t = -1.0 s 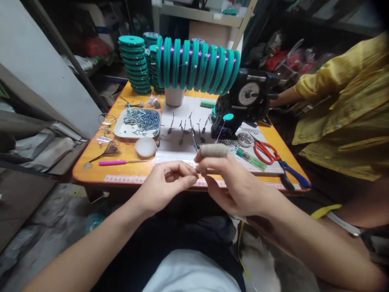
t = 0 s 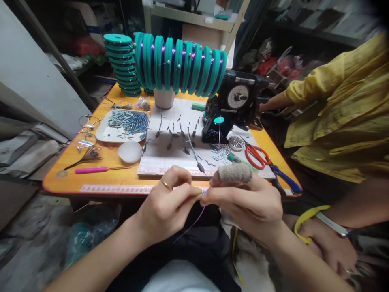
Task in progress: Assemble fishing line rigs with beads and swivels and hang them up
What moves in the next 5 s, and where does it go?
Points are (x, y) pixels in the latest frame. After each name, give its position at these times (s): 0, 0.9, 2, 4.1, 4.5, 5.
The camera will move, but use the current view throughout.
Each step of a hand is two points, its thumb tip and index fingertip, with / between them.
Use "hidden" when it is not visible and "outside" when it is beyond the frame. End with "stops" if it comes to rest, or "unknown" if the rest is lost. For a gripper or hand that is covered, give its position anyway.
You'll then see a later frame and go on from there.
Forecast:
left hand: (195, 191)/(201, 197) (204, 196)/(196, 207) (206, 197)/(198, 208) (203, 199)/(198, 210) (196, 202)/(205, 206) (205, 199)/(197, 210)
right hand: (210, 193)/(203, 200) (200, 210)/(203, 207) (202, 211)/(203, 205) unknown

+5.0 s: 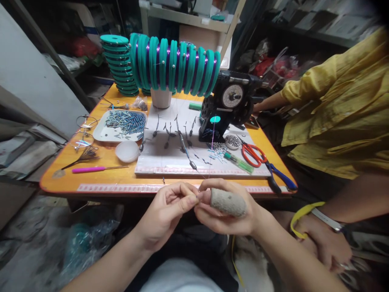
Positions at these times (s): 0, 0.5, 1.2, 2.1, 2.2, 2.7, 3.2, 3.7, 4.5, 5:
fishing line rig with swivel: (198, 196) (195, 196) (201, 196) (193, 196) (194, 197) (192, 197) (188, 187) (184, 189) (187, 188) (187, 182)
purple thread: (212, 149) (212, 151) (214, 140) (204, 157) (204, 156) (206, 149) (209, 138) (206, 143) (208, 142) (203, 147)
left hand: (200, 196)/(193, 207) (198, 195)/(192, 204) (192, 199)/(201, 205) (190, 200)/(191, 206) (190, 200)/(191, 207) (185, 200)/(191, 204) (179, 200)/(191, 202) (179, 192)/(182, 198) (186, 175)/(187, 177) (185, 185)/(187, 185)
right hand: (199, 206)/(197, 209) (202, 214)/(198, 212) (203, 180)/(195, 186) (191, 203)/(190, 204) (198, 204)/(192, 204) (201, 204)/(192, 206) (195, 182)/(186, 179) (194, 194)/(183, 190) (195, 189)/(191, 190) (191, 186)/(190, 180)

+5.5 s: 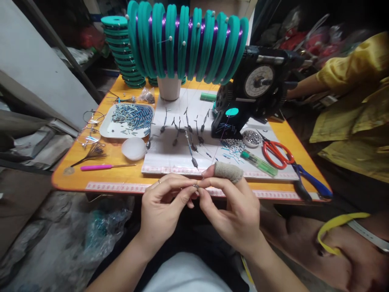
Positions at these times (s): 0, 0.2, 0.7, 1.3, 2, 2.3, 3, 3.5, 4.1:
fishing line rig with swivel: (196, 187) (193, 185) (193, 187) (188, 190) (191, 200) (182, 203) (166, 211) (185, 192) (190, 189)
pink-handled needle tool: (104, 167) (104, 167) (104, 167) (104, 167) (104, 167) (104, 167) (106, 170) (168, 202) (176, 198)
purple thread: (219, 144) (218, 145) (219, 149) (217, 145) (218, 144) (214, 145) (203, 149) (208, 143) (210, 139)
left hand: (194, 188)/(199, 186) (195, 189)/(198, 178) (170, 194)/(171, 191) (178, 195)/(188, 196) (185, 196)/(186, 202) (177, 195)/(180, 201) (114, 170)/(112, 167) (163, 210)/(171, 202) (169, 208)/(177, 200)
right hand: (202, 189)/(201, 185) (199, 190)/(196, 185) (201, 188)/(198, 185) (195, 192)/(192, 189) (201, 201)/(197, 200) (193, 209)/(185, 211) (178, 208)/(168, 209) (188, 197)/(183, 195) (192, 193)/(189, 191)

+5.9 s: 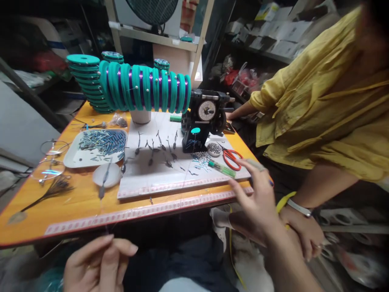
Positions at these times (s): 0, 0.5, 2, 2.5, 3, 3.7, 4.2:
fishing line rig with swivel: hidden (119, 235) (117, 236) (120, 232) (107, 240) (139, 238) (135, 242)
pink-handled needle tool: hidden (119, 279) hidden hidden hidden (42, 269) hidden
blue-handled pliers: (263, 173) hidden (160, 236) (158, 230) (152, 241) (167, 230) (163, 241)

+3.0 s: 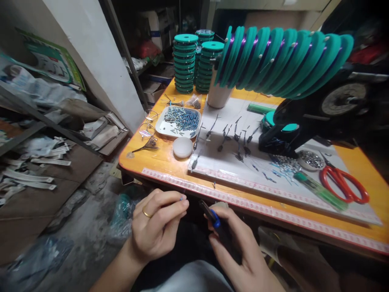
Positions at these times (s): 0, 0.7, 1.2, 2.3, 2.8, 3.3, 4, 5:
fishing line rig with swivel: (185, 198) (213, 212) (216, 215) (205, 198) (206, 203) (204, 203) (209, 203) (211, 210)
pink-handled needle tool: hidden (158, 195) hidden hidden (211, 248) hidden hidden hidden
blue-handled pliers: (215, 221) (229, 219) (227, 227) outside outside stops
left hand: (179, 207)/(188, 206) (198, 219)/(215, 221) (213, 226)/(224, 230) (200, 203)/(203, 210) (197, 201)/(205, 208) (196, 201)/(200, 201) (205, 207)/(207, 206) (208, 216)/(211, 213)
right hand: (215, 235)/(211, 214) (229, 239)/(222, 214) (226, 244)/(219, 226) (359, 219)/outside (316, 218)/(342, 196) (212, 207)/(206, 203) (218, 215)/(220, 206) (215, 219)/(215, 214)

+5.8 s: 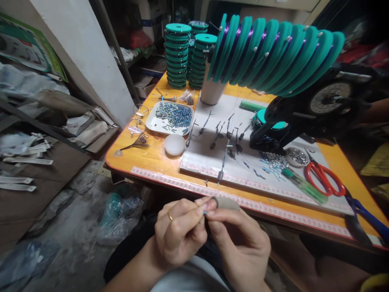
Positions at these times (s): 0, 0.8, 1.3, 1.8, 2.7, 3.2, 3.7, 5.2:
fishing line rig with swivel: (205, 212) (188, 211) (217, 174) (217, 180) (192, 175) (186, 194) (200, 202) (197, 203)
pink-handled needle tool: hidden hidden hidden hidden (209, 201) (196, 236) (190, 240) hidden
red-handled scissors: (322, 178) (322, 178) (322, 178) (322, 178) (322, 178) (321, 173) (262, 253) hidden
left hand: (204, 214)/(214, 214) (184, 217)/(187, 216) (208, 179)/(210, 180) (195, 152)/(208, 192) (200, 185)/(192, 188) (190, 200)/(180, 196) (200, 200)/(197, 204) (193, 206)/(198, 198)
right hand: (208, 218)/(205, 219) (213, 208)/(212, 164) (249, 152)/(252, 100) (224, 164)/(225, 157) (249, 151)/(217, 132) (325, 174)/(331, 166) (251, 240)/(250, 216) unknown

